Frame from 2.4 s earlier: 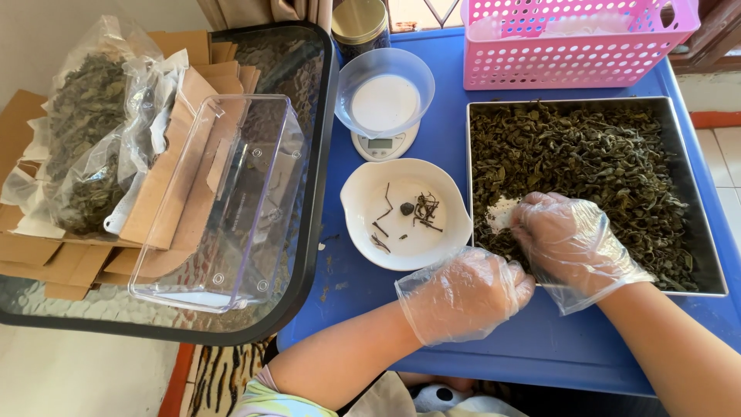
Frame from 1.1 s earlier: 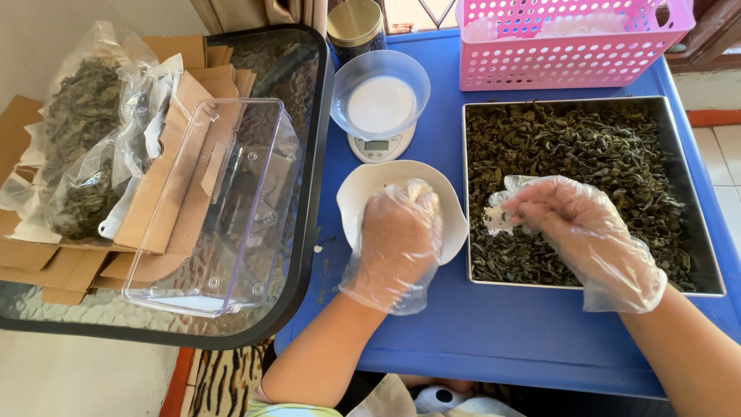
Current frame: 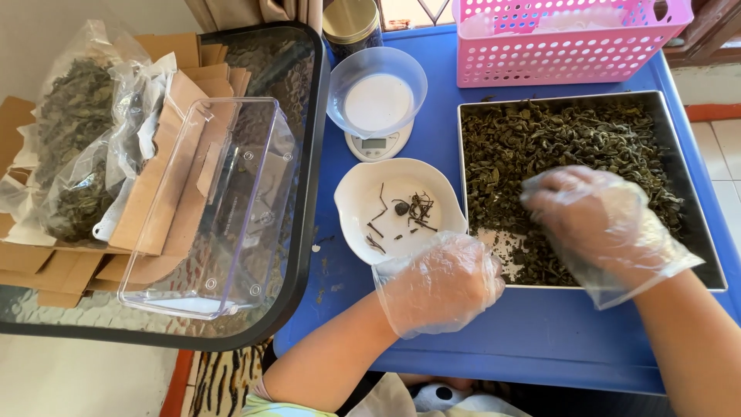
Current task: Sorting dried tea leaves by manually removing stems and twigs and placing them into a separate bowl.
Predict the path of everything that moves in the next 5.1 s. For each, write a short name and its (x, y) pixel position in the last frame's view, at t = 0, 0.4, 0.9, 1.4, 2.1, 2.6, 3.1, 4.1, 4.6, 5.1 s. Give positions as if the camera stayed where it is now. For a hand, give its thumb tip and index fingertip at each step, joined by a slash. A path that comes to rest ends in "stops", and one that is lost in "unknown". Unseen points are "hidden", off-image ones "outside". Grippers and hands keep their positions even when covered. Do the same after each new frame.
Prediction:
handful of dried tea leaves: hidden hidden hidden hidden hidden hidden hidden hidden (580, 184) (608, 160)
right hand: (552, 216)/(517, 201) (555, 168)/(545, 176) (532, 231)/(528, 207) (544, 201)/(530, 189) (540, 205)/(530, 196) (569, 177)/(568, 145) (529, 224)/(548, 152) (546, 220)/(594, 150) (578, 206)/(584, 162) (587, 176)/(600, 139)

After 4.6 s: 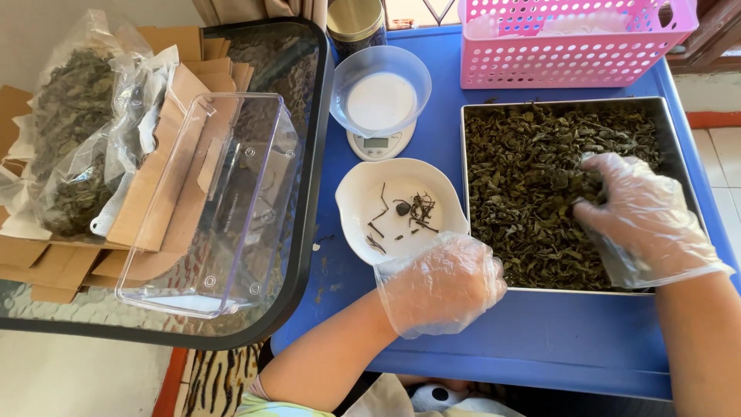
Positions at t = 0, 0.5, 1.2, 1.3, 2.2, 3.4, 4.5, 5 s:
handful of dried tea leaves: (582, 185) (612, 162) hidden hidden hidden hidden hidden hidden
left hand: (470, 280)/(470, 291) (469, 280)/(472, 290) (468, 278)/(472, 290) (468, 279)/(472, 290) (472, 278)/(474, 288) (466, 217)/(453, 242) (418, 206)/(429, 173) (467, 215)/(462, 194)
right hand: (580, 208)/(586, 164) (591, 177)/(605, 141) (609, 167)/(605, 144) (604, 163)/(591, 150) (569, 177)/(567, 155) (531, 226)/(525, 202) (570, 190)/(562, 179) (562, 200)/(566, 187)

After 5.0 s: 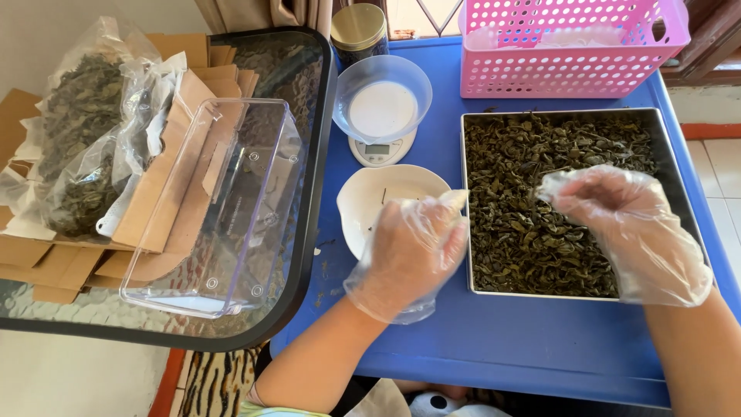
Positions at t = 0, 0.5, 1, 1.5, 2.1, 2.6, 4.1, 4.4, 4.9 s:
left hand: (465, 220)/(460, 199) (500, 248)/(507, 237) (417, 210)/(415, 222) (497, 247)/(493, 222) (490, 239)/(493, 228) (491, 238)/(492, 232) (473, 284)/(475, 297) (472, 280)/(471, 298) (485, 269)/(474, 286)
right hand: (558, 206)/(561, 194) (521, 244)/(518, 250) (508, 244)/(505, 225) (517, 241)/(511, 230) (516, 241)/(503, 226) (499, 258)/(491, 228) (583, 193)/(560, 189) (578, 208)/(552, 183) (563, 191)/(553, 187)

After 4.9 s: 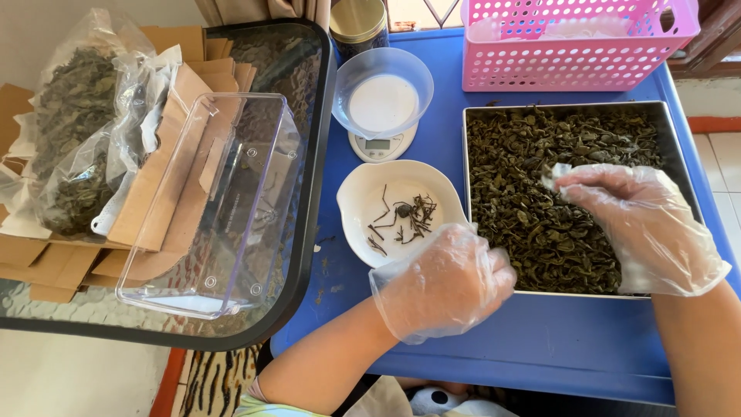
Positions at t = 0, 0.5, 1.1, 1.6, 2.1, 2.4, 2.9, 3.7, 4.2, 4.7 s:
left hand: (487, 267)/(476, 285) (499, 245)/(497, 219) (476, 231)/(483, 223) (427, 207)/(419, 225) (506, 279)/(482, 293) (489, 285)/(492, 290) stops
right hand: (567, 188)/(557, 184) (533, 237)/(525, 229) (525, 239)/(519, 241) (572, 197)/(572, 183) (535, 252)/(564, 164) (540, 250)/(549, 174) (635, 179)/(627, 168) (564, 207)/(569, 190) (572, 199)/(556, 191) (561, 229)/(549, 221)

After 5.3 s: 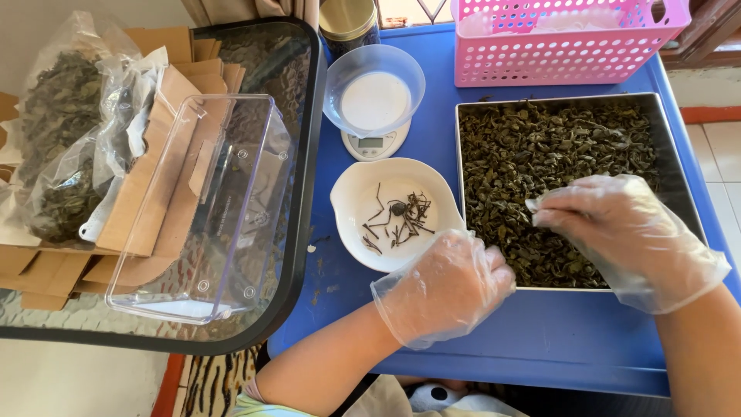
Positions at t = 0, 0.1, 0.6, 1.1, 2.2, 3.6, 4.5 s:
thin brown tea stem: hidden hidden hidden (504, 234) (394, 187) stops
short tea stem: hidden hidden hidden hidden hidden (553, 184) (502, 234)
left hand: (491, 275)/(489, 278) (515, 273)/(513, 258) (502, 251)/(517, 236) (488, 236)/(507, 224) (402, 195)/(418, 192) (452, 214)/(454, 209) (494, 243)/(498, 231)
right hand: (538, 222)/(534, 212) (544, 216)/(537, 210) (504, 251)/(488, 235) (526, 223)/(510, 213) (596, 163)/(606, 128) (564, 185)/(562, 182) (513, 234)/(505, 235)

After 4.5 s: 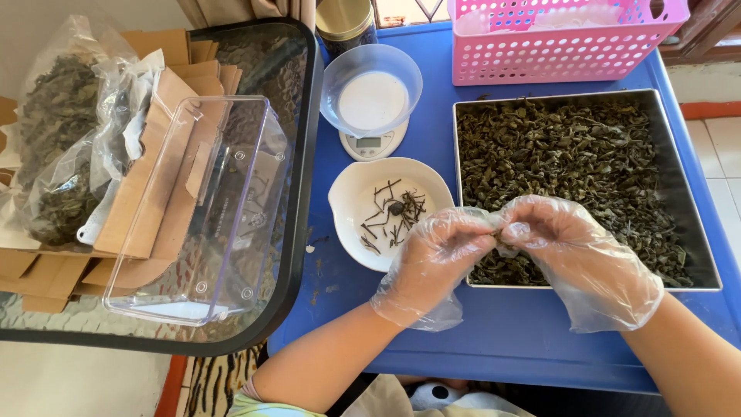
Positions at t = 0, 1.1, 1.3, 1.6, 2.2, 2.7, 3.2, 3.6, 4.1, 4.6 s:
short tea stem: (498, 233) (431, 192) hidden hidden hidden hidden hidden hidden hidden hidden
left hand: (490, 242)/(494, 229) (428, 204)/(424, 190) (413, 201)/(404, 176) (396, 196)/(377, 159) (389, 193)/(383, 182) (431, 218)/(431, 212) (440, 225)/(442, 214) (492, 246)/(502, 226) (401, 211)/(395, 205) (447, 211)/(450, 225)
right hand: (509, 233)/(501, 233) (542, 208)/(543, 197) (548, 197)/(550, 191) (563, 187)/(565, 182) (574, 187)/(570, 178) (535, 224)/(530, 211) (540, 201)/(532, 199) (508, 250)/(495, 244) (543, 208)/(537, 197) (531, 224)/(530, 206)

